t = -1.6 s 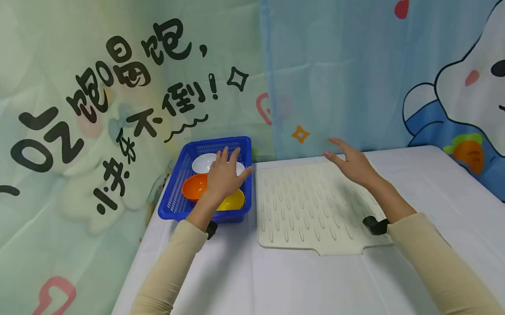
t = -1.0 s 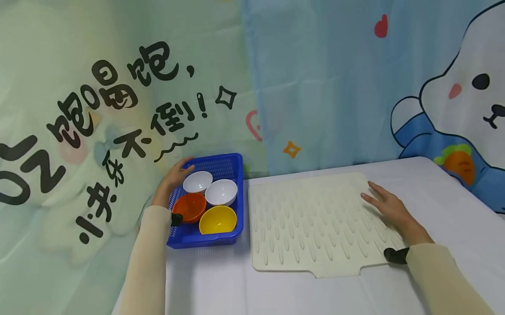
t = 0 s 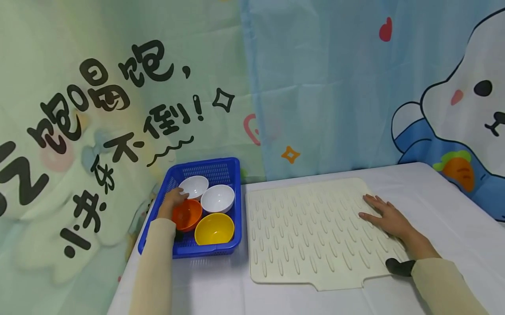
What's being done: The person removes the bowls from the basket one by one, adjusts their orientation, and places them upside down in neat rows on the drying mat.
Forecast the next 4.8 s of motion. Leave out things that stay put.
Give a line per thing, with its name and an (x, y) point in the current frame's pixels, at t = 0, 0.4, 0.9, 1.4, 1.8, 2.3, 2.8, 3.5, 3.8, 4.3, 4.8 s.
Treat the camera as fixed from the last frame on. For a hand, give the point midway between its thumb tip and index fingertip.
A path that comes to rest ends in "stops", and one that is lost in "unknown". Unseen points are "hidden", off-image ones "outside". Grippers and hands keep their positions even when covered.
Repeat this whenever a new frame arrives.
white bowl: (193, 187) (194, 187) (194, 187) (191, 169) (212, 168) (246, 195) (280, 238) (280, 231) (280, 228) (279, 240) (283, 248)

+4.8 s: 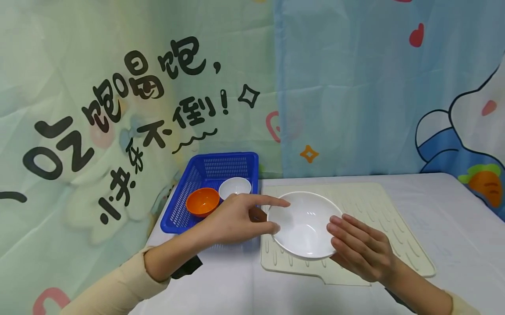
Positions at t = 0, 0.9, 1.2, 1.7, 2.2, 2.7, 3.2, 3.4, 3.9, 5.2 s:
white bowl: (306, 225) (311, 222) (315, 219) (313, 206) (311, 230) (314, 242) (313, 248) (313, 249) (314, 248) (305, 224)
left hand: (297, 213) (294, 198) (292, 201) (303, 227) (309, 230) (315, 234) (319, 239) (319, 240) (321, 239) (315, 217)
right hand: (338, 240) (341, 236) (347, 215) (344, 198) (338, 206) (334, 215) (332, 220) stops

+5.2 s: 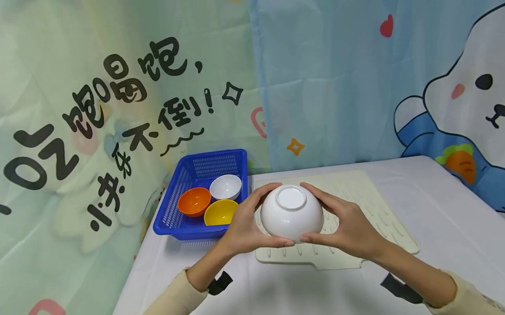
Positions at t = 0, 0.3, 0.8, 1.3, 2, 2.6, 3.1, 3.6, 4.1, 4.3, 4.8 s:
white bowl: (292, 214) (302, 185) (304, 166) (298, 185) (297, 197) stops
left hand: (301, 206) (308, 182) (313, 166) (309, 182) (307, 193) (307, 194) (301, 196) (290, 194) (235, 158) (237, 172) (238, 185)
right hand: (315, 206) (322, 181) (323, 164) (316, 180) (315, 191) unknown

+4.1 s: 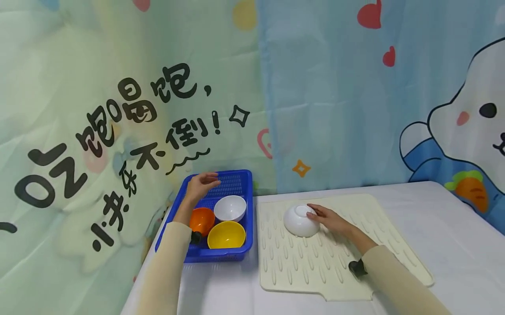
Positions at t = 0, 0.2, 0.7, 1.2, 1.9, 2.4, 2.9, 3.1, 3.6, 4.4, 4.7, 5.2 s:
white bowl: (230, 209) (230, 209) (229, 208) (230, 207) (230, 207) (226, 193) (251, 211) (264, 228) (282, 249) (283, 240) (286, 247) (287, 251)
left hand: (239, 177) (241, 190) (242, 203) (241, 204) (239, 203) (235, 189) (254, 202) (266, 215) (282, 230) (282, 223) (284, 227) (285, 230)

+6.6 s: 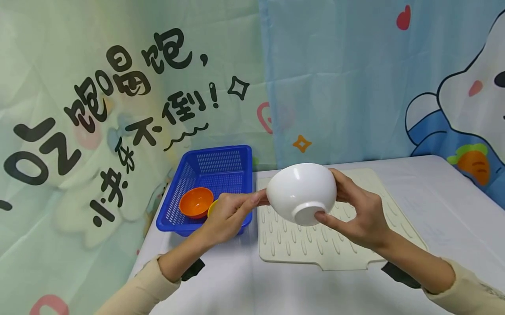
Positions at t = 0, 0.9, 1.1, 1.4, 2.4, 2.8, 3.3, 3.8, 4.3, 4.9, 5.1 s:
white bowl: (301, 193) (299, 235) (298, 239) (296, 244) (299, 241) (295, 233) (298, 233) (327, 198) (351, 173) (351, 182) (350, 189)
left hand: (282, 192) (292, 214) (297, 224) (299, 231) (304, 229) (302, 225) (306, 224) (336, 194) (359, 170) (361, 178) (359, 184)
right hand: (331, 191) (319, 207) (316, 212) (313, 216) (318, 207) (320, 209) (319, 215) (347, 185) (369, 164) (365, 171) (365, 177)

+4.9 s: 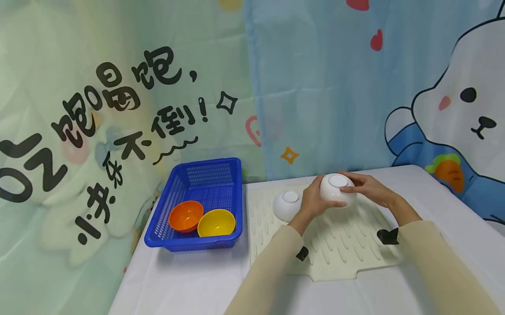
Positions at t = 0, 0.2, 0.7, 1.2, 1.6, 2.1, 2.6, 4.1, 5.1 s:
white bowl: (338, 190) (338, 197) (339, 203) stops
left hand: (346, 186) (345, 192) (345, 197) (343, 198) (343, 198) (341, 198) (329, 189) (205, 212) (203, 212)
right hand: (351, 179) (350, 185) (352, 191) stops

